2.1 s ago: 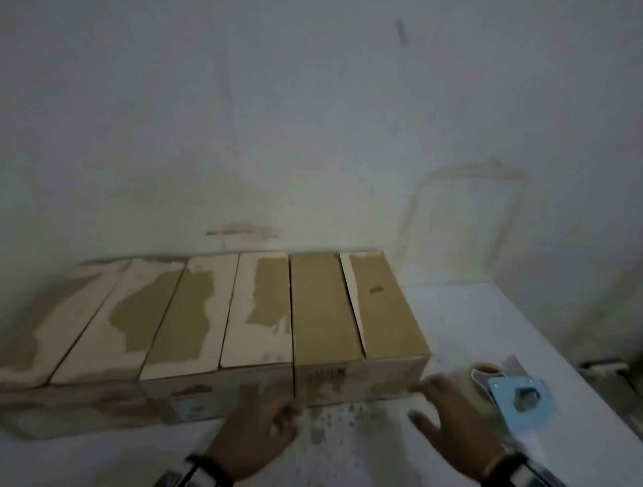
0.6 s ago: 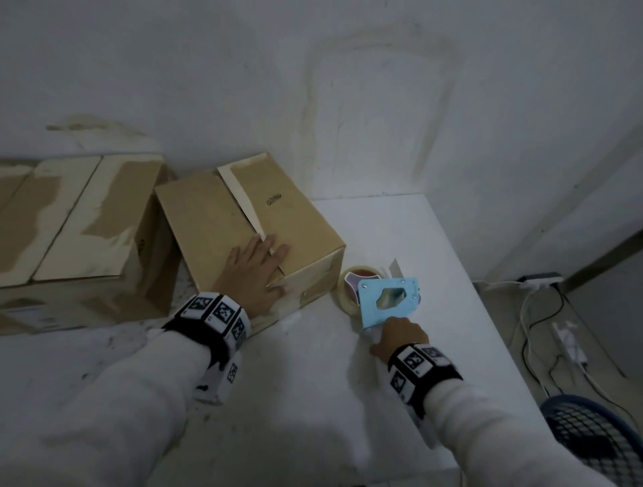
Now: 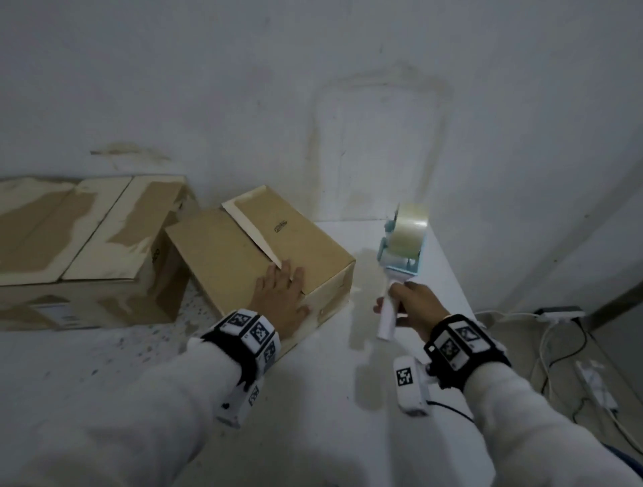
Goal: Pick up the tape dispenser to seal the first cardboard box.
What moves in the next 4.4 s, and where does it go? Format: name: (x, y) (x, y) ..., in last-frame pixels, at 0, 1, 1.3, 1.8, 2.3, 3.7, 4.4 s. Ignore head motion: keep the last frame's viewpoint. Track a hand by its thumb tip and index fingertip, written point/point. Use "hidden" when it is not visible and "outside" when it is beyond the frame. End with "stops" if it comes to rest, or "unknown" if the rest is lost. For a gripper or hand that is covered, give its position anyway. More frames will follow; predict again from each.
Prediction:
plain brown cardboard box: (261, 259) (312, 315) (312, 315) (312, 315) (312, 315) (299, 315) (279, 296)
blue tape dispenser with clear tape roll: (404, 249) (305, 183) (296, 192) (286, 202) (277, 211) (260, 218) (306, 259)
left hand: (311, 306)/(303, 267) (256, 198)/(282, 239) (261, 213)/(263, 211) (228, 202)/(222, 193) (229, 219)/(236, 217) (237, 230)/(241, 226) (262, 245)/(244, 229)
right hand: (393, 292)/(384, 291) (304, 236)/(309, 243) (297, 241)/(303, 250) (285, 244)/(295, 256) (281, 250)/(282, 250) (282, 259)/(290, 267) (315, 296)/(321, 298)

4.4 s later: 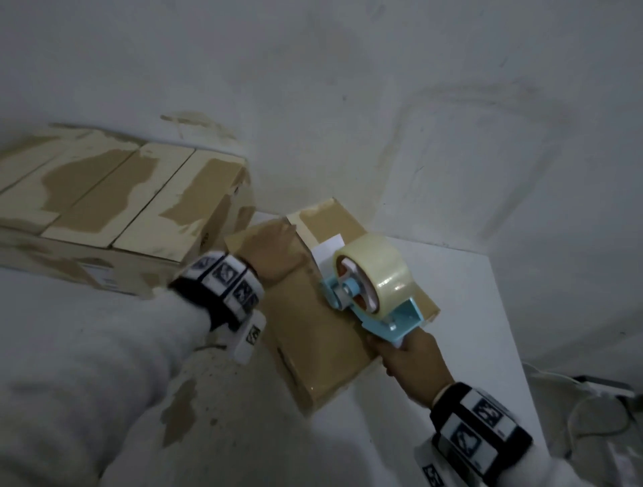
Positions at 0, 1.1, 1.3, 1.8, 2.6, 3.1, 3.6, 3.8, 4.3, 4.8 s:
plain brown cardboard box: (316, 306) (306, 265) (304, 262) (318, 262) (317, 260) (318, 259) (327, 265) (341, 291) (345, 261) (345, 261)
blue tape dispenser with clear tape roll: (368, 289) (398, 310) (395, 299) (440, 360) (417, 355) (411, 357) (458, 326) (453, 305) (391, 256) (367, 267)
left hand: (320, 259)/(300, 234) (351, 337)/(365, 277) (349, 335)/(358, 292) (349, 332)/(365, 280) (368, 311)/(364, 275) (366, 319)/(360, 276) (373, 336)/(373, 293) (342, 354)/(367, 314) (318, 231)/(332, 263) (298, 237)/(319, 275)
right hand: (366, 332)/(376, 339) (402, 377)/(408, 378) (395, 364)/(408, 368) (434, 427)/(457, 438) (416, 419)/(435, 428) (399, 415)/(416, 424) (434, 383)/(456, 393) (430, 368)/(451, 380) (379, 326)/(396, 334) (354, 336)/(370, 338)

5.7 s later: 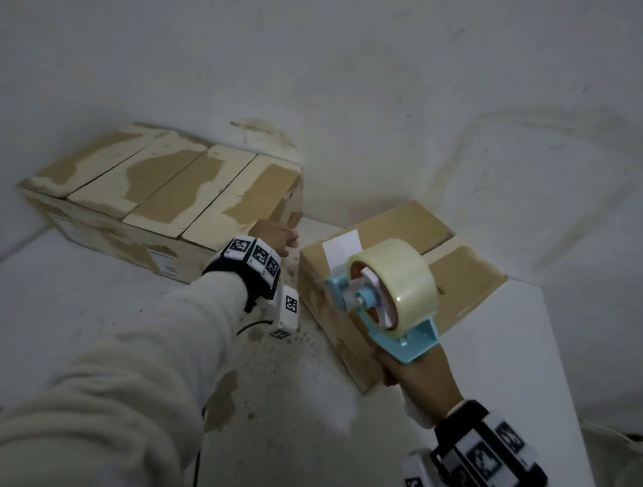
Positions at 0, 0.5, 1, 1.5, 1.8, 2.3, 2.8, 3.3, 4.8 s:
plain brown cardboard box: (402, 276) (402, 276) (402, 276) (403, 280) (400, 277) (400, 280) (404, 288) (407, 295) (395, 285)
blue tape dispenser with clear tape roll: (388, 299) (381, 294) (382, 296) (375, 289) (397, 325) (429, 373) (466, 422) (461, 415) (484, 389)
left hand: (298, 231)/(297, 241) (299, 248)/(300, 256) (299, 242)/(305, 245) (329, 279)/(329, 247) (340, 284)/(326, 244) (367, 318)/(363, 274) (383, 340)/(372, 290) (399, 379)/(384, 359) (395, 378)/(379, 352)
right hand: (374, 357)/(386, 358) (367, 348)/(375, 345) (366, 349)/(375, 344) (366, 349)/(376, 346) (396, 394)/(409, 397) (423, 445)/(437, 446) outside outside (470, 460)/(494, 481)

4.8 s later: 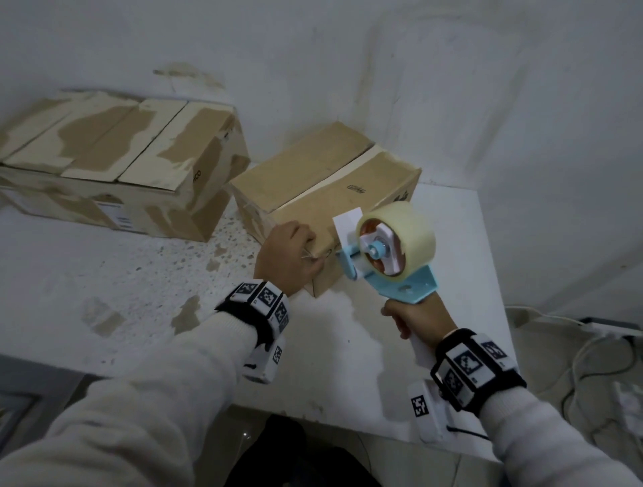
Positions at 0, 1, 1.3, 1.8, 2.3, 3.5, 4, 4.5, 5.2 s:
plain brown cardboard box: (325, 196) (313, 223) (321, 227) (321, 227) (321, 227) (324, 219) (322, 217) (323, 225) (310, 195)
blue tape dispenser with clear tape roll: (390, 253) (379, 180) (383, 162) (402, 153) (437, 153) (423, 177) (418, 168) (451, 201) (441, 189)
left hand: (321, 263)/(308, 247) (301, 218)/(288, 215) (327, 120)/(345, 175) (359, 152)/(364, 155) (355, 99)/(357, 102) (356, 139)/(349, 139) (374, 157)/(361, 136) (378, 172)/(360, 143) (397, 227)/(403, 175)
right hand: (384, 311)/(398, 318) (365, 239)/(378, 242) (365, 217)/(376, 217) (377, 204)/(387, 200) (404, 191)/(415, 187) (396, 203)/(412, 199) (398, 210)/(407, 192) (429, 248)/(432, 242) (429, 238)/(437, 231)

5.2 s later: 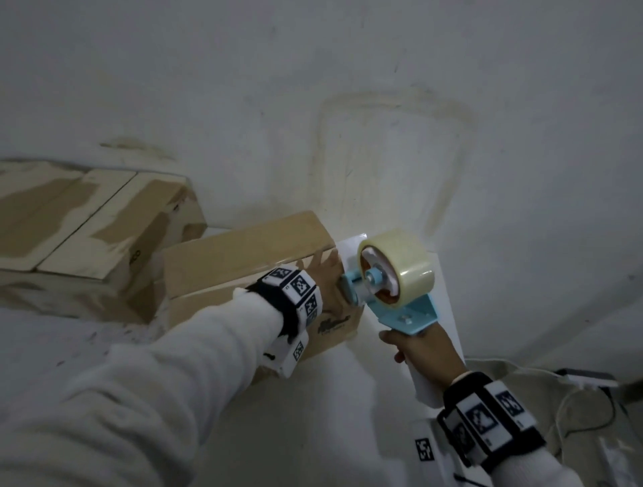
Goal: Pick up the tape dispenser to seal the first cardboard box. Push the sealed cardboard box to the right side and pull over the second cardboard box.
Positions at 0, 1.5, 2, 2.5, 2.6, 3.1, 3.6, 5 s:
plain brown cardboard box: (256, 281) (262, 291) (266, 284) (265, 284) (265, 285) (263, 286) (283, 279) (283, 268)
blue tape dispenser with clear tape roll: (390, 280) (403, 312) (397, 316) (400, 312) (406, 328) (391, 381) (300, 413) (329, 419)
left hand: (351, 314)/(356, 256) (360, 290)/(364, 279) (356, 292)/(353, 263) (358, 293)/(353, 264) (360, 293)/(353, 264) (368, 306)/(359, 267) (342, 316)/(337, 266) (221, 266)/(202, 246)
right hand: (381, 335)/(389, 327) (416, 383)/(421, 384) (390, 381)/(404, 383) (388, 385)/(401, 382) (389, 394)/(402, 392) (411, 431)/(411, 411) (346, 418)/(335, 389) (357, 291)/(371, 270)

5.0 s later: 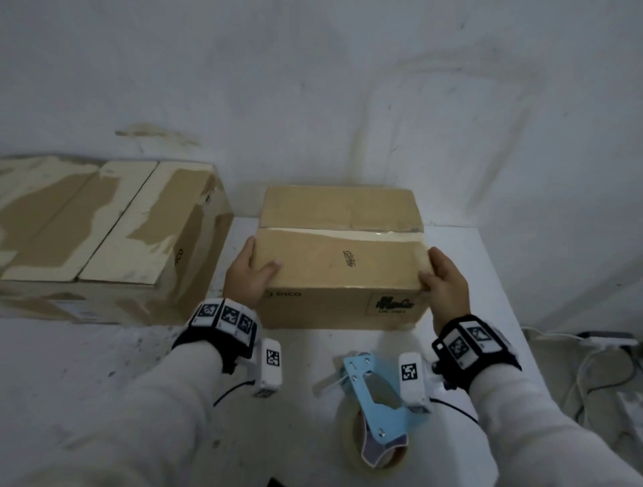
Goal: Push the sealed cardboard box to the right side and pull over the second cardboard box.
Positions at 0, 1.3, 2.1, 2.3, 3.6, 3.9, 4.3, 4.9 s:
plain brown cardboard box: (342, 256) (335, 258) (339, 260) (339, 261) (337, 262) (337, 261) (334, 260) (329, 245)
left hand: (275, 258)/(249, 238) (270, 203)/(259, 211) (278, 197)/(286, 184) (277, 197)/(283, 189) (272, 218)/(261, 199) (277, 224)/(262, 200) (270, 251)/(252, 226) (259, 271)/(253, 251)
right hand: (423, 274)/(432, 251) (407, 206)/(406, 203) (400, 197)/(384, 189) (402, 199)/(387, 193) (402, 219)/(405, 207) (391, 224)/(413, 207) (402, 249)/(422, 232) (393, 281)/(405, 248)

